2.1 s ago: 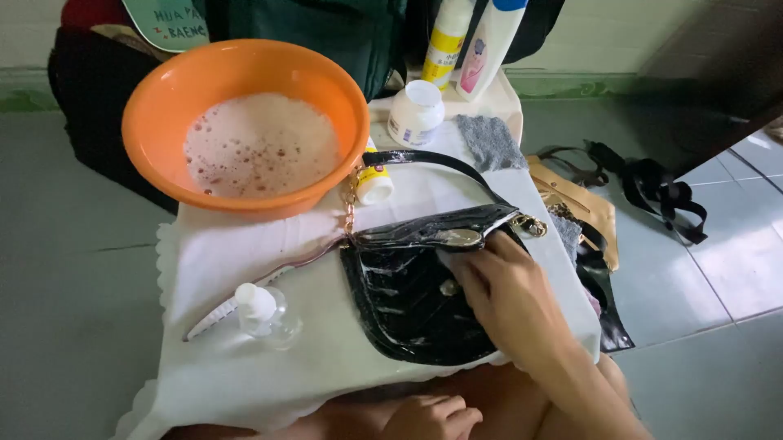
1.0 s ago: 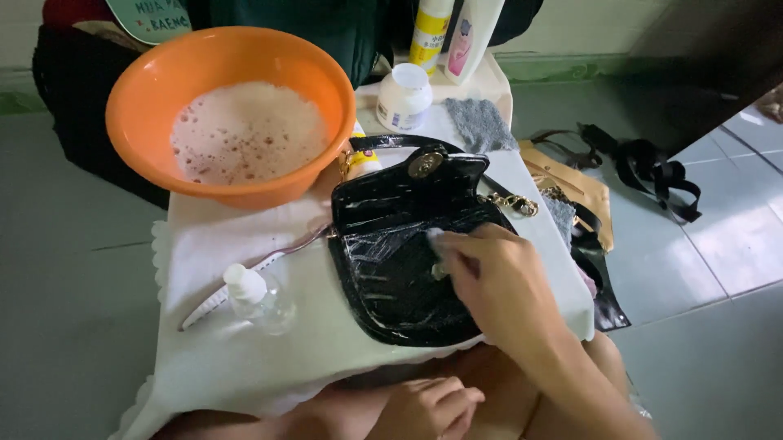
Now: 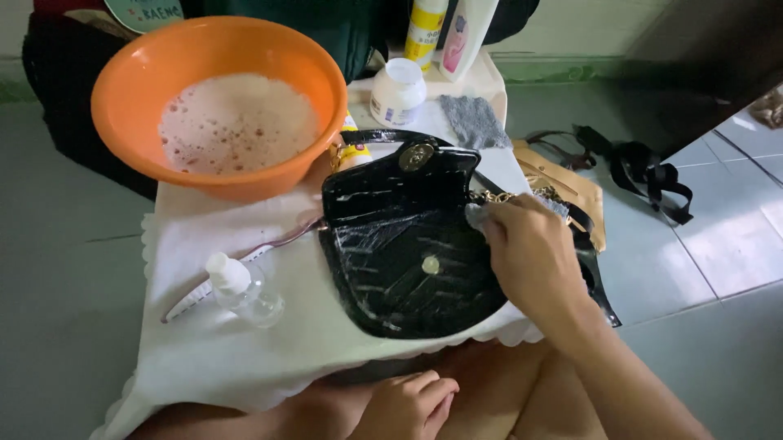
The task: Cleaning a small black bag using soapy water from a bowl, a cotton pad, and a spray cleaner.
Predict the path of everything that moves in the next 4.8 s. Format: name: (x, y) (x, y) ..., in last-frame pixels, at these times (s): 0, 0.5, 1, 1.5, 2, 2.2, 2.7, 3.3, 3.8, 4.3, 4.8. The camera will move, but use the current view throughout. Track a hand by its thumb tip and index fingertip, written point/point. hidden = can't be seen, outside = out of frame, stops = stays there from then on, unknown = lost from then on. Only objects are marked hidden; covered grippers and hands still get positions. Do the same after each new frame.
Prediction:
small gray cotton pad: (477, 218) (470, 209) (481, 245) (399, 288) (363, 279) (368, 266) (351, 240) (339, 219) (341, 203) (398, 181) (423, 163)
left hand: (444, 400)/(454, 393) (442, 409)/(448, 403) (406, 347)/(392, 312) (402, 347)/(415, 319) (406, 354)/(416, 319) (404, 357)/(416, 321) (401, 355)/(411, 321) (409, 361)/(414, 324) stops
right hand: (491, 228)/(483, 223) (485, 218)/(471, 208) (497, 257)/(472, 247) (423, 298)/(404, 286) (377, 284)/(370, 272) (368, 286)/(358, 278) (365, 251)/(353, 240) (366, 233)/(344, 221) (368, 211)/(337, 194) (418, 189)/(404, 183) (446, 172)/(434, 164)

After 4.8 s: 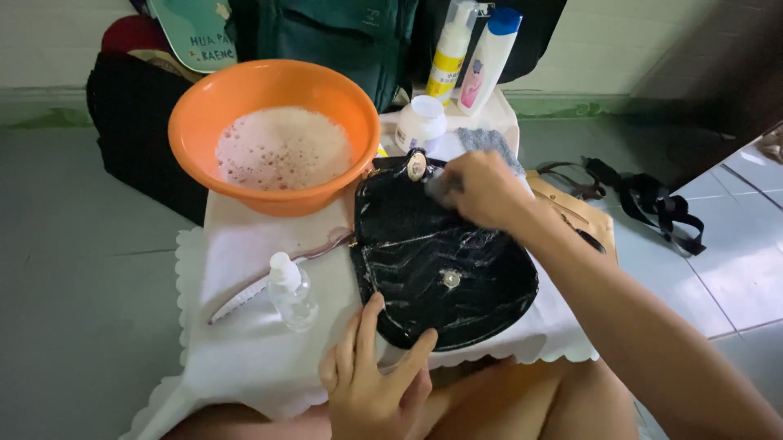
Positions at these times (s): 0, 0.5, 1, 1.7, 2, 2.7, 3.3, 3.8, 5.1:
small gray cotton pad: (439, 187) (430, 182) (419, 174) (397, 212) (395, 218) (491, 238) (484, 240) (424, 246) (448, 251)
right hand: (460, 196)/(449, 188) (443, 195)/(444, 201) (437, 182)/(434, 182) (410, 219)/(400, 214) (418, 219)/(412, 218) (508, 252)/(518, 255) (493, 249)/(489, 257) (443, 258)/(433, 245) (471, 265)/(456, 254)

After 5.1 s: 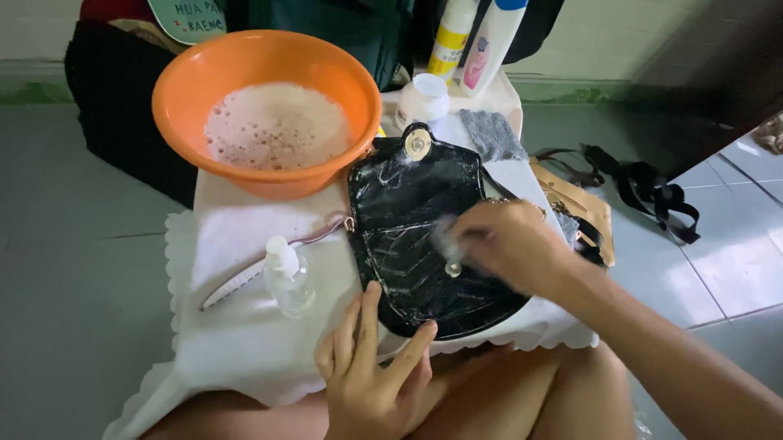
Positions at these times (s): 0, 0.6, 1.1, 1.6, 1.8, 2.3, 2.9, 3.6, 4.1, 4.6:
small gray cotton pad: (448, 237) (488, 227) (482, 237) (452, 238) (405, 292) (379, 284) (370, 271) (407, 284) (477, 244) (487, 234)
right hand: (471, 252)/(456, 240) (503, 242)/(498, 236) (501, 254)/(489, 247) (477, 254)/(462, 243) (436, 302)/(418, 300) (402, 299)/(383, 293) (386, 277)/(369, 269) (428, 300)/(413, 294) (494, 262)/(483, 252) (505, 252)/(496, 243)

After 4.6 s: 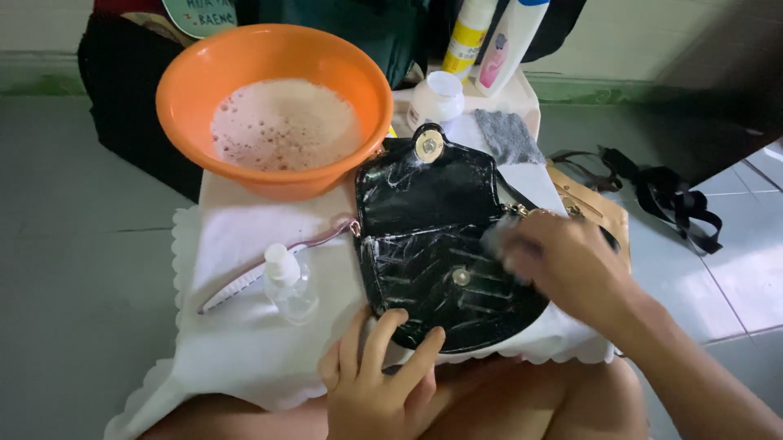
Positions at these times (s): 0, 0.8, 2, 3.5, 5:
small gray cotton pad: (500, 241) (477, 246) (476, 274) (525, 251) (507, 261)
right hand: (520, 260)/(510, 250) (494, 267)/(469, 248) (505, 299)/(477, 282) (527, 237)/(518, 241) (523, 281)/(490, 269)

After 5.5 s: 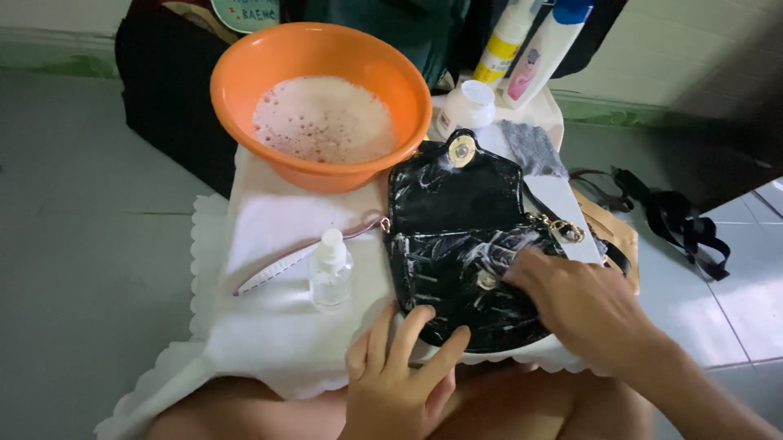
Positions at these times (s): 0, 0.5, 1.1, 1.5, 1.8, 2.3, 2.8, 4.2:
small gray cotton pad: (508, 265) (498, 256) (422, 288) (424, 285) (428, 258) (494, 324) (529, 254) (352, 99)
right hand: (526, 281)/(524, 280) (527, 295)/(495, 277) (419, 297)/(435, 303) (446, 285)/(415, 274) (454, 265)/(429, 259) (519, 340)/(482, 323) (548, 270)/(526, 263) (346, 106)/(357, 112)

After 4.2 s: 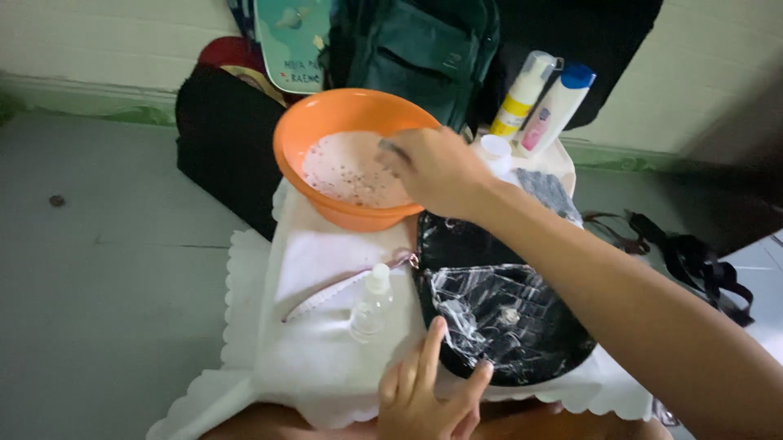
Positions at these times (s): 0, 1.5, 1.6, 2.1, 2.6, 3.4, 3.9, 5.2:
small gray cotton pad: (390, 153) (369, 185) (375, 184) (373, 183) (351, 192) (371, 186) (383, 185) hidden
right hand: (386, 159)/(392, 163) (395, 193)/(385, 194) (396, 193)/(392, 182) (404, 194)/(397, 182) (381, 201)/(384, 197) (397, 199)/(400, 183) (400, 191)/(400, 166) (395, 202)/(421, 189)

